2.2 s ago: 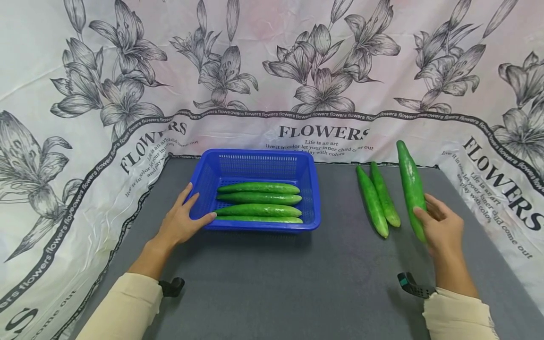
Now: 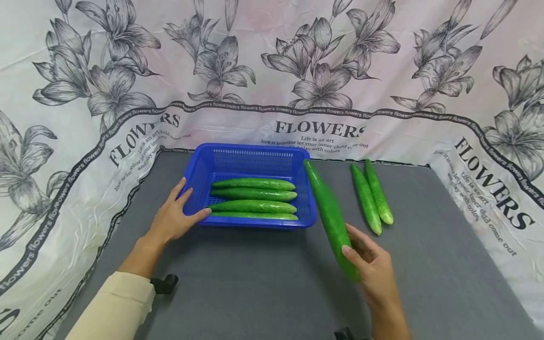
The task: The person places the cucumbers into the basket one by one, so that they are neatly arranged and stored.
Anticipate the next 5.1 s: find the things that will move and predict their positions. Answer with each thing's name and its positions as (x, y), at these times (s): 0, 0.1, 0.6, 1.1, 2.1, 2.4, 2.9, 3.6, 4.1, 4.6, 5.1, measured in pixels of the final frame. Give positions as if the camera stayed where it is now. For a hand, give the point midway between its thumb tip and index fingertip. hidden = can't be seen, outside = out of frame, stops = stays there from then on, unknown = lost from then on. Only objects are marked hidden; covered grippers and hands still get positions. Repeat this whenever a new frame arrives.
green cucumber: (332, 219) (324, 216) (287, 200) (269, 175) (250, 162) (251, 165) (251, 172) (256, 173) stops
right hand: (347, 234) (341, 232) (313, 216) (298, 184) (270, 162) (269, 164) (266, 170) (267, 164) (271, 155) (292, 159) (306, 180)

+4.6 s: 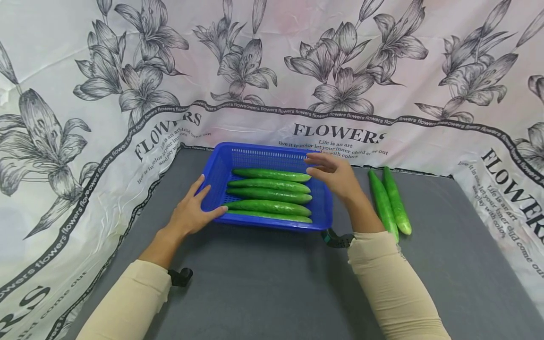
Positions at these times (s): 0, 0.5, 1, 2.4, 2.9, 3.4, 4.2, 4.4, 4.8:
right hand: (311, 162) (325, 184) (347, 196) (411, 199) (417, 195) (413, 195) (406, 193) (404, 193) (402, 198)

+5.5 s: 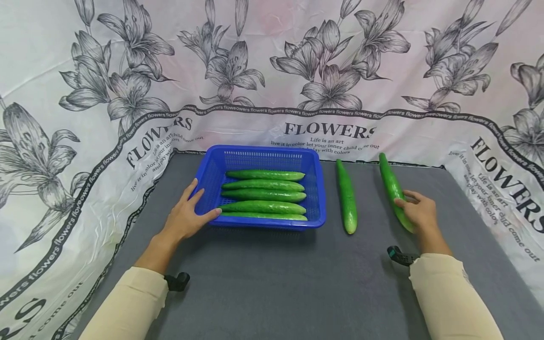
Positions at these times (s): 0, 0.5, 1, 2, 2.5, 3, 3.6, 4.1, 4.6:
green cucumber: (395, 193) (401, 189) (398, 185) (367, 189) (342, 190) (313, 187) (286, 181) (269, 180) (266, 187)
right hand: (402, 194) (406, 189) (407, 188) (385, 198) (363, 199) (338, 191) (306, 181) (285, 179) (276, 186)

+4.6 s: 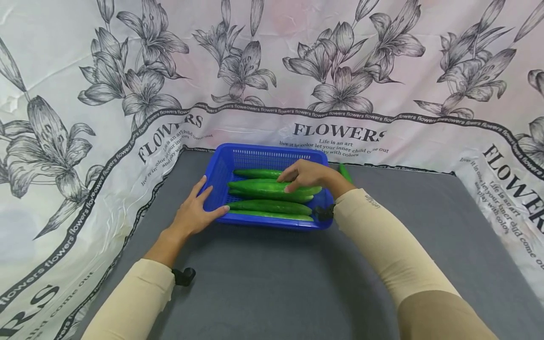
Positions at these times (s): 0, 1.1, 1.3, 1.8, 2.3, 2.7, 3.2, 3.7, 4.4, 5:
right hand: (285, 186) (287, 188) (289, 185) (303, 183) (315, 186) (332, 193) (347, 201) (370, 195) (365, 194) (358, 195)

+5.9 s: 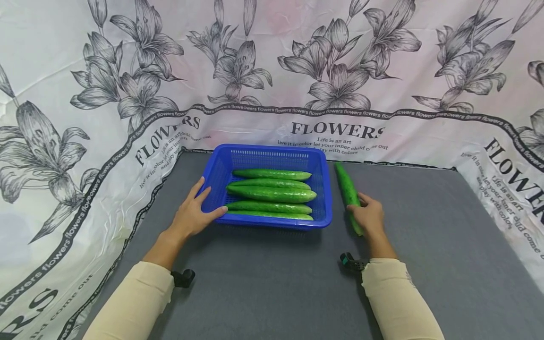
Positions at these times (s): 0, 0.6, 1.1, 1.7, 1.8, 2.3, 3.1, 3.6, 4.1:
green cucumber: (350, 197) (359, 190) (361, 190) (351, 189) (345, 189) (317, 181) (289, 168) (275, 169) (266, 177)
right hand: (358, 198) (366, 194) (371, 195) (363, 197) (361, 197) (341, 187) (311, 169) (294, 168) (281, 175)

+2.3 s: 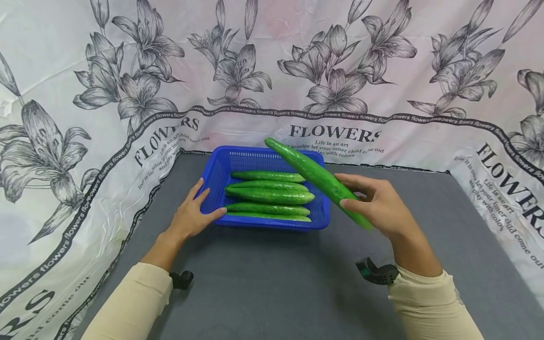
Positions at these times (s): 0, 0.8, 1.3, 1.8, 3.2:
green cucumber: (320, 180) (289, 168) (274, 170) (265, 178) (268, 183)
right hand: (340, 188) (310, 171) (293, 170) (280, 177) (288, 173)

